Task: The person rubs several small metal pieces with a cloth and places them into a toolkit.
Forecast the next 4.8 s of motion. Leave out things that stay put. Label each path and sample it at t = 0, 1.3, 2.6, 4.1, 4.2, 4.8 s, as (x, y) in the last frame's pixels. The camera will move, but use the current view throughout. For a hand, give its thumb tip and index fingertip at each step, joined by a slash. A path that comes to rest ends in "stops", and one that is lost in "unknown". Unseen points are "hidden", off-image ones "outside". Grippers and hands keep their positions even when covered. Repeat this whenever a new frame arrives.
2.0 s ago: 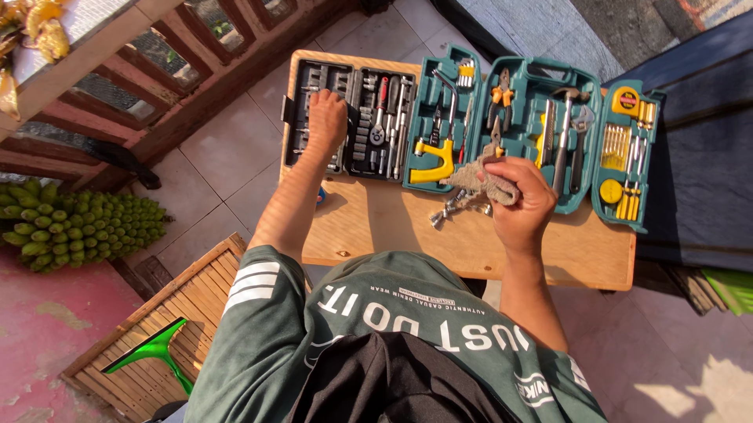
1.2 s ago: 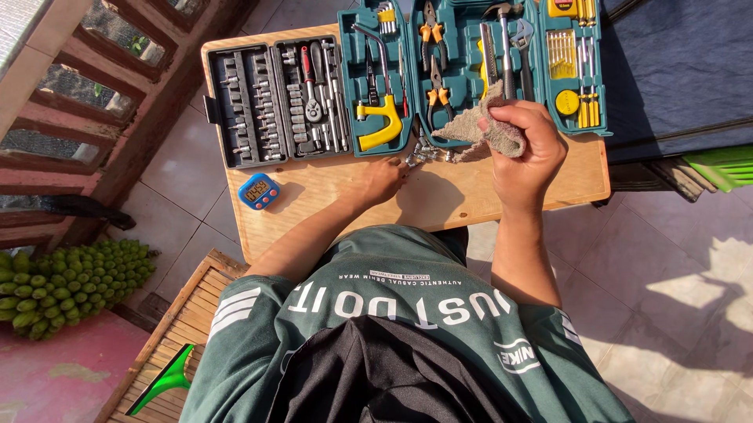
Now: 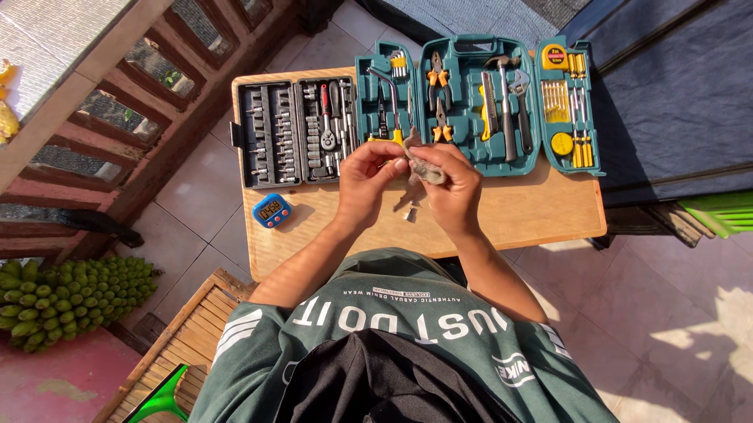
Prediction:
gray-brown cloth rag: (421, 172) (432, 176) (423, 184) (426, 181) (426, 180) (419, 189)
left hand: (401, 164)/(400, 152) (403, 183)/(402, 173) (399, 186)/(394, 168) stops
right hand: (416, 169)/(414, 152) (418, 174)/(432, 161) (417, 180)/(422, 170) (417, 184)/(431, 174) (418, 187)/(433, 178) (414, 191)/(421, 182)

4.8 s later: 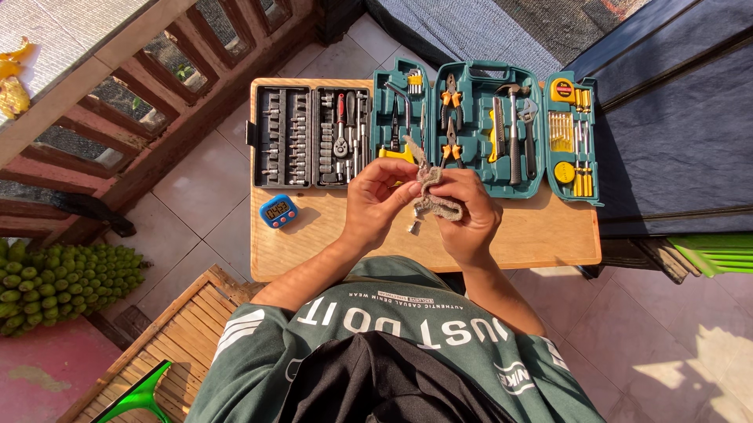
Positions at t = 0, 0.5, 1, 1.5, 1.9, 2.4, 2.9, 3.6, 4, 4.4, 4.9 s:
gray-brown cloth rag: (433, 195) (448, 173) (437, 189) (436, 189) (443, 184) (442, 183) (442, 184) (436, 191) (442, 191) (446, 185) (439, 185)
small metal bit socket: hidden (429, 179) (427, 181) (426, 183) (424, 184) (429, 186) hidden hidden (419, 180) (417, 176) (413, 167)
left hand: (413, 186)/(410, 172) (416, 190)/(420, 174) (418, 194)/(414, 176) (417, 194)/(415, 180) (421, 196)/(415, 187) (423, 193)/(421, 183) (424, 191)/(421, 186) (414, 182)/(418, 162) (419, 188)/(417, 175) (414, 183)/(410, 173) (412, 181)/(413, 166)
right hand: (427, 197)/(437, 188) (443, 185)/(465, 174) (428, 191)/(437, 181) (430, 190)/(437, 181) (446, 182)/(453, 172) (443, 184)/(454, 172) (441, 182)/(457, 175) (427, 188)/(435, 175) (432, 184)/(448, 179) (442, 185)/(459, 179) (427, 188)/(442, 178)

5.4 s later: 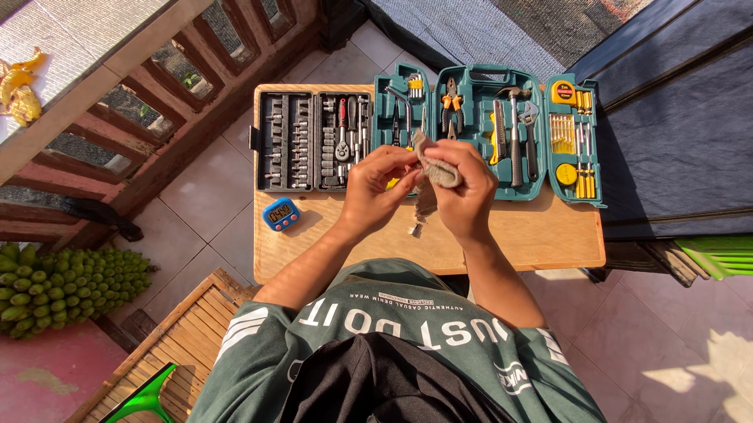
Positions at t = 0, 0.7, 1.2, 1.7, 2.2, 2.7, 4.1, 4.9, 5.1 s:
gray-brown cloth rag: (433, 173) (442, 135) (411, 158) (420, 153) (422, 156) (417, 156) (453, 151) (447, 148) (446, 148)
small metal bit socket: (413, 158) (413, 146) (406, 140) (399, 135) hidden hidden (300, 114) (304, 109) (306, 112)
left hand: (417, 175)/(421, 155) (405, 152)/(404, 145) (393, 141)/(391, 129) (394, 145)/(398, 125) (403, 154)/(405, 135) (401, 151)/(405, 141) (300, 114)/(296, 108) (298, 109)/(302, 108) (297, 112)/(306, 108)
right hand: (423, 167)/(431, 153) (449, 122)/(456, 111) (408, 165)/(406, 146) (420, 158)/(419, 138) (408, 156)/(416, 143) (411, 156)/(418, 143) (464, 139)/(475, 131) (455, 142)/(465, 131) (453, 142)/(463, 132)

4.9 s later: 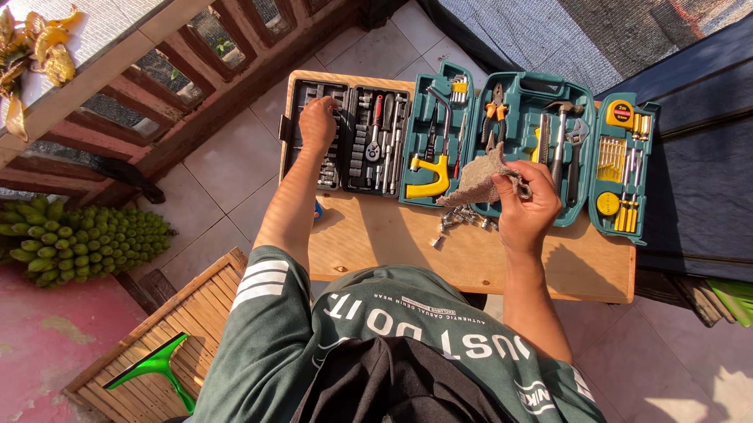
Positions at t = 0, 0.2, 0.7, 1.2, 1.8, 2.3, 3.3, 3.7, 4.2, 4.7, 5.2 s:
gray-brown cloth rag: (485, 179) (483, 178) (485, 177) (505, 185) (521, 195) (517, 193) (453, 191) (463, 199) (462, 207) (465, 207) (468, 208)
left hand: (330, 107)/(334, 106) (329, 111)/(338, 107) (328, 114)/(340, 104) (420, 190)/(430, 188) (433, 228)/(438, 226) (442, 215)/(442, 210) (444, 172)/(439, 155) (444, 178)/(446, 169) (444, 188)/(441, 176) (448, 188)/(450, 179) (449, 190)/(450, 182)
right hand: (494, 173)/(507, 164) (492, 173)/(504, 164) (495, 172)/(508, 162) (521, 180)/(536, 174) (535, 189)/(551, 185) (526, 188)/(541, 181) (456, 187)/(460, 177) (452, 194)/(460, 175) (470, 184)/(466, 177) (471, 188)/(471, 178) (472, 196)/(476, 182)

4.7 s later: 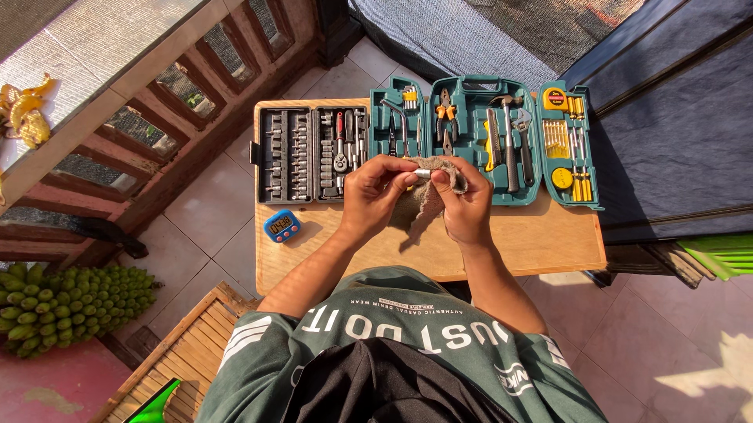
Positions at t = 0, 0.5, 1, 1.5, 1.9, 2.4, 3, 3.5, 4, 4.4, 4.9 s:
gray-brown cloth rag: (431, 192) (433, 191) (432, 192) (430, 189) (433, 160) (438, 175) (435, 174) (418, 175) (428, 184) (423, 181) (438, 169)
left hand: (412, 177)/(412, 168) (413, 178)/(413, 171) (407, 178)/(409, 172) (411, 174)/(416, 165) (416, 180)/(419, 169) (419, 183)/(411, 175) (417, 177)/(415, 168) (411, 173)/(411, 171) (412, 179)/(418, 182) (414, 177)/(416, 178) (416, 168)/(419, 172)
right hand: (433, 173)/(432, 165) (434, 179)/(437, 166) (429, 183)/(431, 172) (423, 182)/(423, 169) (436, 170)/(440, 147) (431, 167)/(432, 162) (422, 167)/(427, 160) (410, 177)/(408, 157) (420, 181)/(420, 169) (431, 179)/(424, 169) (424, 166)/(427, 155)

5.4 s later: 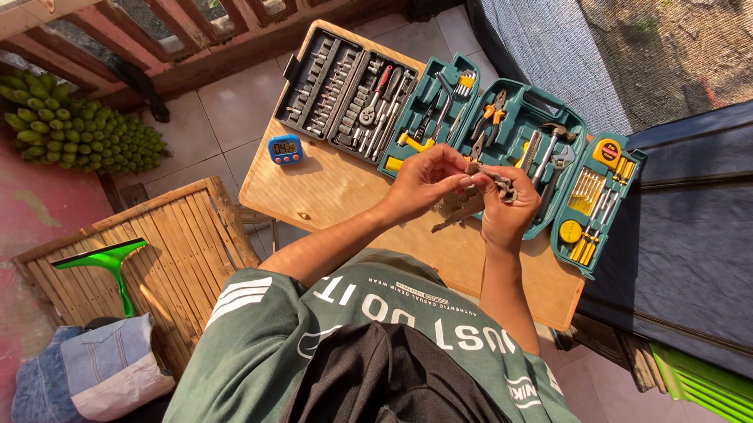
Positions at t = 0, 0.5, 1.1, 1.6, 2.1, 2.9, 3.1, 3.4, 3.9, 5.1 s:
gray-brown cloth rag: (480, 188) (481, 184) (476, 183) (473, 190) (469, 184) (468, 180) (472, 183) (462, 187) (453, 186) (456, 183)
left hand: (463, 176)/(462, 169) (460, 180)/(459, 160) (457, 182)/(457, 164) (450, 181)/(446, 160) (447, 178)/(442, 165) (444, 176)/(441, 169) (444, 175)/(441, 168) (435, 176)/(437, 169) (429, 180)/(433, 166) (432, 174)/(438, 163)
right hand: (478, 175)/(487, 169) (470, 181)/(477, 166) (467, 180)/(471, 166) (462, 181)/(470, 177) (460, 175)/(466, 167) (453, 178)/(459, 164) (454, 178)/(457, 169) (474, 165)/(470, 156) (454, 178)/(458, 166) (450, 180)/(459, 174)

